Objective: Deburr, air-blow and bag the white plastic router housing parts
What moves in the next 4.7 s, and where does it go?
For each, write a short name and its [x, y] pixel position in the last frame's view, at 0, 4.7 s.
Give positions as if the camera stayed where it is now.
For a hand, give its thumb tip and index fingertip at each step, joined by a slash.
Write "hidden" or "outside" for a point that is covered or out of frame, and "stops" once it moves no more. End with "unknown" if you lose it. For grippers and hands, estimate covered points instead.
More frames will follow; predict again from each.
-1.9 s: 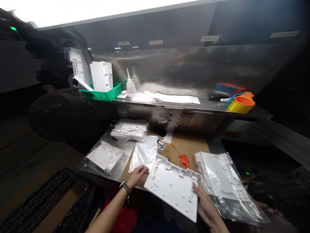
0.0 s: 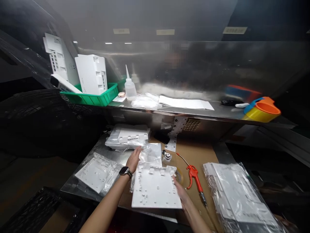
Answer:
clear plastic bag: [151, 157] [101, 175]
left hand: [144, 160]/[146, 153] [201, 232]/[162, 176]

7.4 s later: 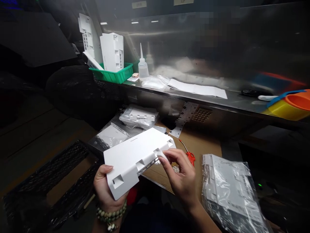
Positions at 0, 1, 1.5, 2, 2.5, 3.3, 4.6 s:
white plastic router housing: hidden [135, 153] [142, 165] [149, 161] [162, 161] [152, 149] [141, 150]
small white wiping pad: [160, 155] [182, 160] [185, 150] [203, 151] [203, 154] [193, 150] [162, 163]
right hand: [162, 159]/[161, 154] [179, 164]/[184, 158] [187, 151]/[182, 149] [202, 151]/[197, 148] [204, 153]/[198, 151] [189, 157]/[186, 150] [165, 167]/[162, 162]

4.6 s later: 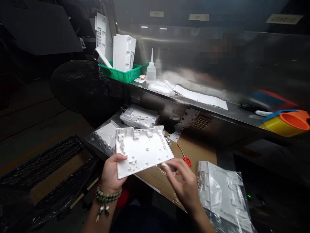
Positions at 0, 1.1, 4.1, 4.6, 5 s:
white plastic router housing: [143, 150] [137, 162] [100, 190] [81, 208] [95, 209]
orange air blow gun: [187, 162] [187, 162] hidden [144, 222] [156, 213]
small white wiping pad: [165, 165] [185, 152] [166, 161] stops
left hand: [129, 158]/[124, 137] [111, 172]/[118, 141] [74, 201]/[89, 189] [81, 219]/[81, 214] [75, 230]/[76, 222]
right hand: [167, 169]/[165, 164] [188, 154]/[185, 150] unknown

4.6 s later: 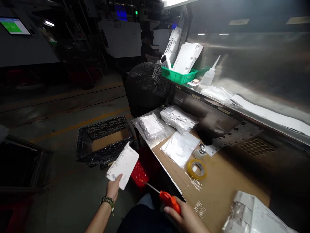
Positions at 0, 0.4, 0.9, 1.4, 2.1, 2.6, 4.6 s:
white plastic router housing: [123, 166] [131, 171] [132, 154] [182, 174] [232, 203] [234, 204] [173, 152]
orange air blow gun: [170, 203] [183, 203] [199, 204] [232, 189] hidden hidden [228, 179]
clear plastic bag: [180, 148] [180, 148] [180, 148] [180, 148] [181, 144] [180, 146] [187, 140]
left hand: [122, 172]/[122, 169] [119, 177]/[120, 173] [131, 163]/[130, 155] [176, 164]/[175, 161] [171, 156]/[171, 151] [173, 151]/[173, 150] [183, 139]/[184, 139]

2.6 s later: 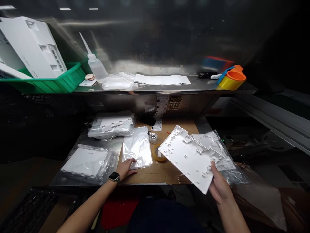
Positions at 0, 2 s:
white plastic router housing: [190, 157] [132, 172]
clear plastic bag: [137, 149] [137, 139]
left hand: [134, 163]/[134, 161] [133, 145]/[133, 143]
right hand: [210, 161]/[204, 157] [149, 152]/[145, 157]

